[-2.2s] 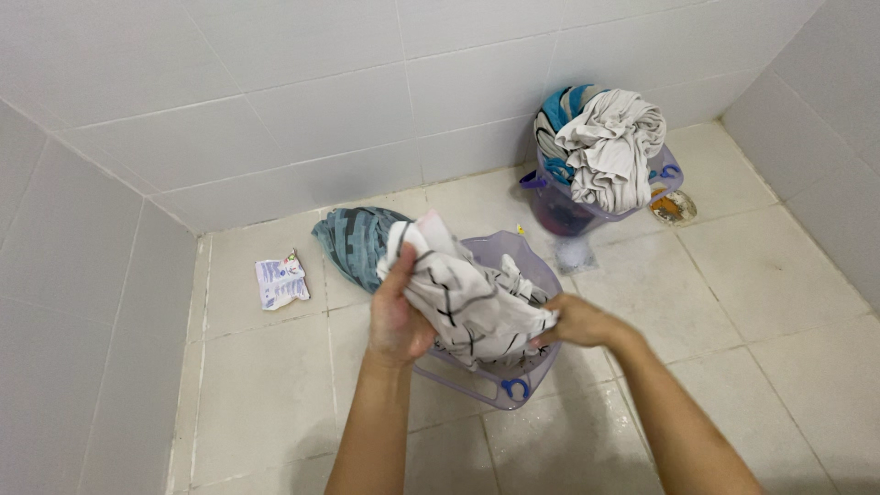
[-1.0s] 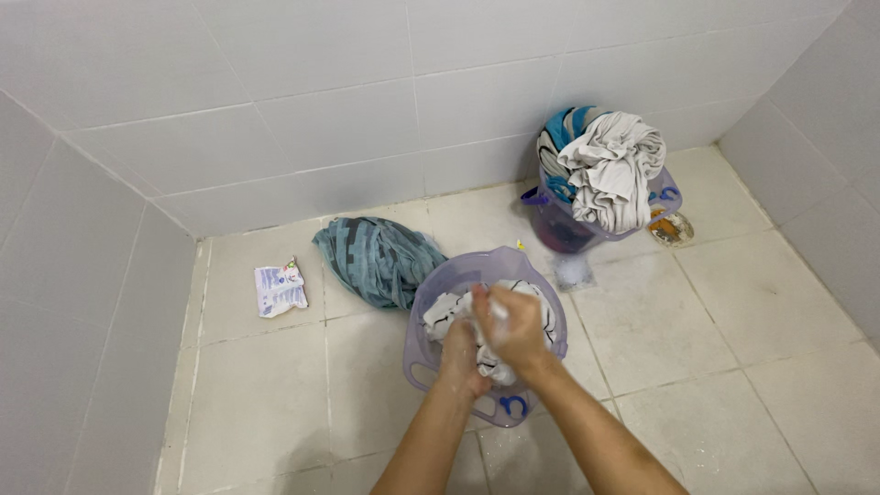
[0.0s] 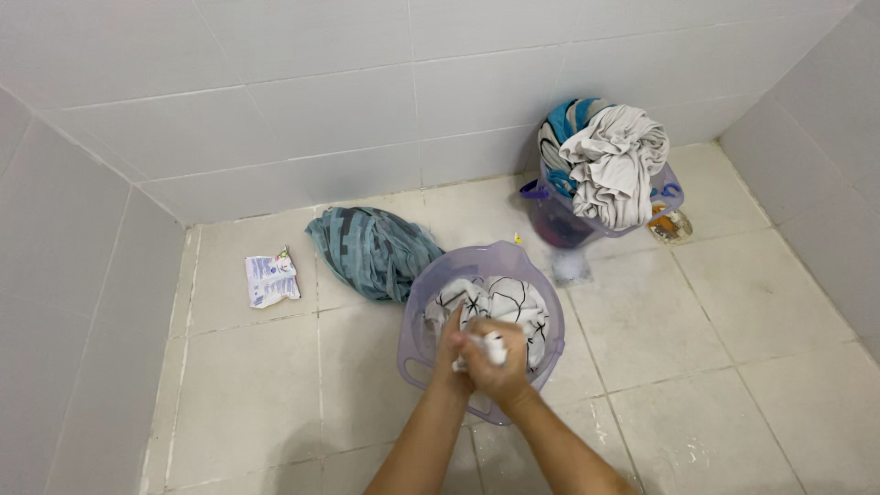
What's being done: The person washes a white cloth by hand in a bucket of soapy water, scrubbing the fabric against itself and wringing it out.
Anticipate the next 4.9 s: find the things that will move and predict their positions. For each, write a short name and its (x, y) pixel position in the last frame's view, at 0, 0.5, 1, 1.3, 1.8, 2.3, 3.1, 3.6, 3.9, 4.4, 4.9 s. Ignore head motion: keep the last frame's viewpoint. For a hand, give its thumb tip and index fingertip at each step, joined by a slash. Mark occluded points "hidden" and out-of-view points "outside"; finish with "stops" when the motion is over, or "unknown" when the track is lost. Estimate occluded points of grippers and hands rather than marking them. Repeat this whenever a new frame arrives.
white cloth with black line pattern: (491, 319) (488, 323) (485, 315) (477, 314) (475, 331) (477, 341) (490, 318) (474, 327) (470, 323) (497, 327) (501, 317)
left hand: (459, 310)/(486, 310) (478, 289)/(474, 292) (489, 368)/(465, 307) (480, 382)/(475, 323) (454, 379)/(457, 351) (459, 372)/(456, 364) (465, 299)/(458, 300) (464, 296)/(496, 296) (469, 296)/(495, 299) (452, 282)/(453, 280) (455, 282)/(495, 282)
right hand: (456, 336)/(468, 357) (500, 278)/(505, 293) (516, 354)/(530, 285) (499, 370)/(507, 297) (488, 367)/(494, 312) (485, 361)/(492, 327) (510, 300)/(497, 278) (419, 390)/(440, 376) (466, 325)/(470, 341) (520, 314)/(515, 313) (507, 303)/(496, 294)

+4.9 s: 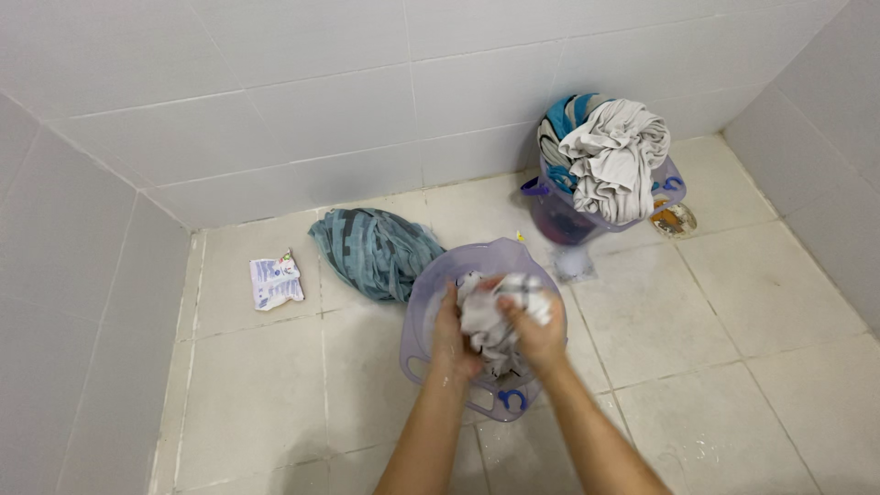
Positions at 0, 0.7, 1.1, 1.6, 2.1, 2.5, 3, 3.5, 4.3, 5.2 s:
white cloth with black line pattern: (498, 316) (495, 319) (491, 304) (489, 318) (479, 295) (475, 309) (502, 315) (476, 313) (500, 319) (471, 322)
left hand: (453, 283)/(492, 282) (466, 285)/(468, 297) (465, 287)/(479, 284) (506, 340)/(508, 329) (442, 253)/(479, 243) (368, 258)/(400, 240) (465, 294)/(507, 291) (470, 319)/(489, 317) (429, 280)/(454, 282) (476, 313)/(490, 300)
right hand: (503, 302)/(493, 293) (511, 259)/(526, 257) (484, 333)/(489, 305) (478, 277)/(492, 265) (524, 350)/(517, 316) (578, 350)/(568, 332) (528, 282)/(517, 266) (461, 329)/(479, 339) (551, 320)/(544, 310) (489, 292)/(496, 306)

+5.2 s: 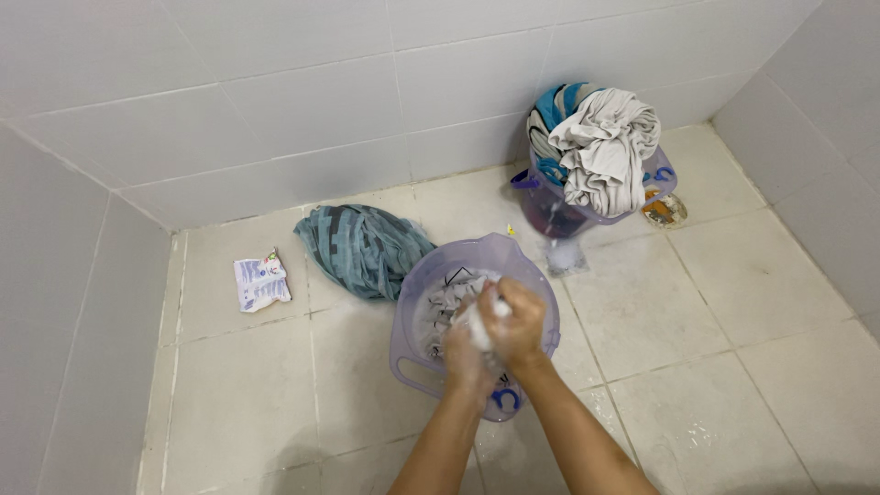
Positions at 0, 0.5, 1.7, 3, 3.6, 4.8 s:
white cloth with black line pattern: (465, 316) (478, 320) (472, 316) (471, 358) (477, 358) (467, 328)
left hand: (470, 307)/(483, 294) (448, 307)/(472, 317) (477, 367)/(459, 310) (455, 382)/(443, 348) (465, 361)/(449, 329) (448, 293)/(485, 288)
right hand: (483, 286)/(490, 300) (455, 339)/(467, 364) (506, 370)/(499, 284) (485, 379)/(475, 343) (490, 350)/(484, 324) (447, 356)/(467, 363)

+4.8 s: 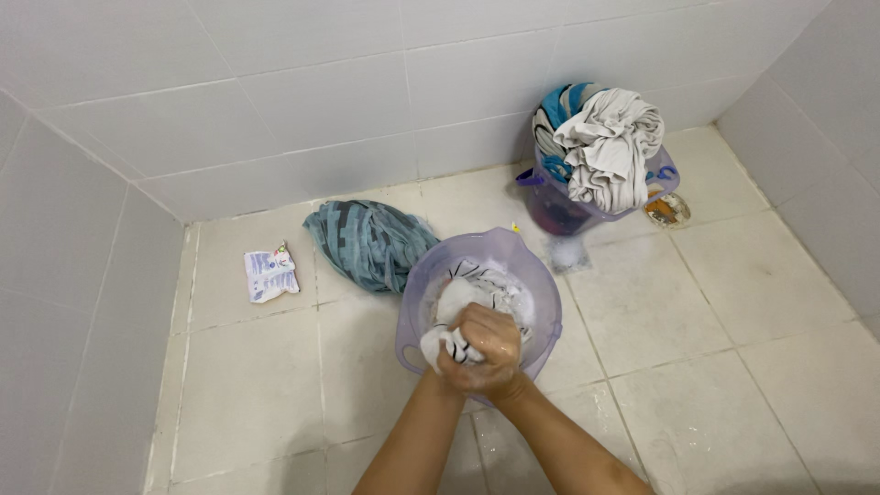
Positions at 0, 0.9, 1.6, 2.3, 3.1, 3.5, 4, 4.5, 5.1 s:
white cloth with black line pattern: (467, 316) (491, 299) (517, 277) (495, 301) (503, 314) (526, 285) (495, 311) (492, 259) (500, 301)
left hand: (450, 284)/(486, 280) (460, 219)/(484, 237) (472, 227)/(503, 226) (512, 266)/(528, 272) (507, 243)/(498, 276) (526, 327)/(497, 311) (455, 260)/(447, 264) (523, 143)/(525, 162) (459, 262)/(490, 266)
right hand: (447, 340)/(465, 347) (517, 338)/(521, 289) (525, 258)/(532, 223) (515, 248)/(532, 258) (532, 308)/(524, 294) (584, 235)/(571, 212) (530, 308)/(533, 267) (500, 289)/(501, 260) (520, 261)/(514, 267)

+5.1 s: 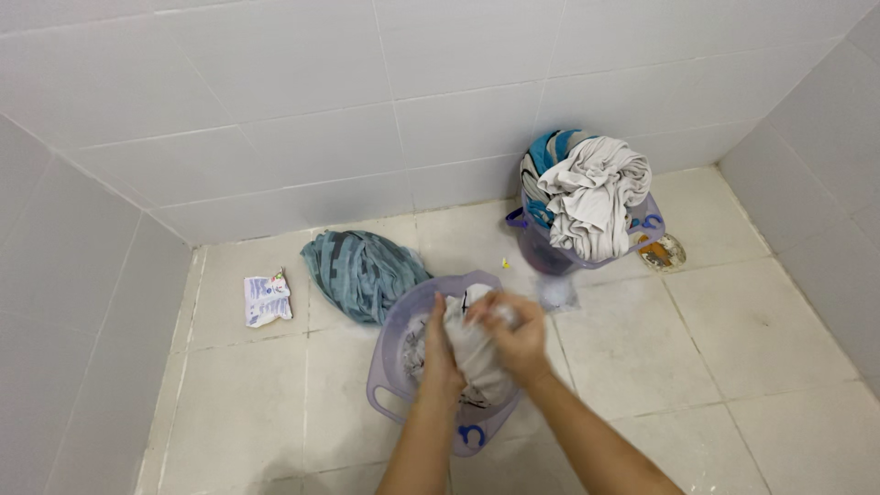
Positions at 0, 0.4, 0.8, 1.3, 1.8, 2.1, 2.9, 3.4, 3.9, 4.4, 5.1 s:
white cloth with black line pattern: (470, 344) (454, 349) (480, 351) (468, 351) (443, 313) (459, 306) (453, 342) (472, 347) (491, 329) (482, 330) (460, 345)
left hand: (437, 300)/(469, 305) (451, 317)/(471, 322) (463, 344)/(447, 341) (443, 310)/(452, 323) (360, 227)/(405, 229) (370, 269)/(409, 268) (456, 315)/(483, 313) (436, 288)/(454, 295) (483, 397)/(476, 363) (442, 321)/(454, 321) (459, 316)/(481, 313)
right hand: (484, 309)/(479, 313) (451, 325)/(467, 347) (520, 272)/(521, 284) (518, 362)/(509, 337) (506, 328)/(500, 324) (558, 241)/(549, 220) (452, 332)/(461, 335) (467, 334)/(495, 301) (559, 276)/(551, 270) (550, 254)/(529, 249) (472, 309)/(475, 322)

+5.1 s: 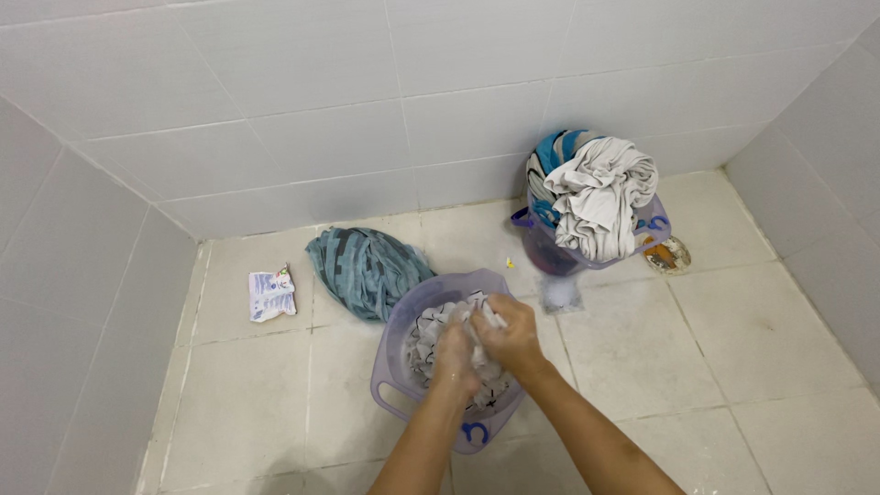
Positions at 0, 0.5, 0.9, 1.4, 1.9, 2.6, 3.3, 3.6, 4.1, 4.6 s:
white cloth with black line pattern: (461, 344) (461, 341) (460, 341) (451, 341) (465, 334) (446, 323) (465, 340) (457, 338) (473, 342) (465, 342)
left hand: (460, 314)/(482, 312) (399, 280)/(424, 277) (470, 349)/(460, 324) (479, 362)/(481, 362) (414, 286)/(439, 295) (342, 268)/(362, 265) (423, 327)/(454, 312) (450, 318)/(474, 316) (433, 303)/(454, 309) (450, 333)/(470, 330)
right hand: (472, 308)/(476, 320) (494, 343)/(514, 313) (492, 317)/(488, 300) (480, 337)/(482, 303) (485, 363)/(490, 301) (544, 312)/(538, 304) (418, 384)/(435, 379) (454, 315)/(456, 319) (501, 328)/(494, 314) (424, 385)/(424, 379)

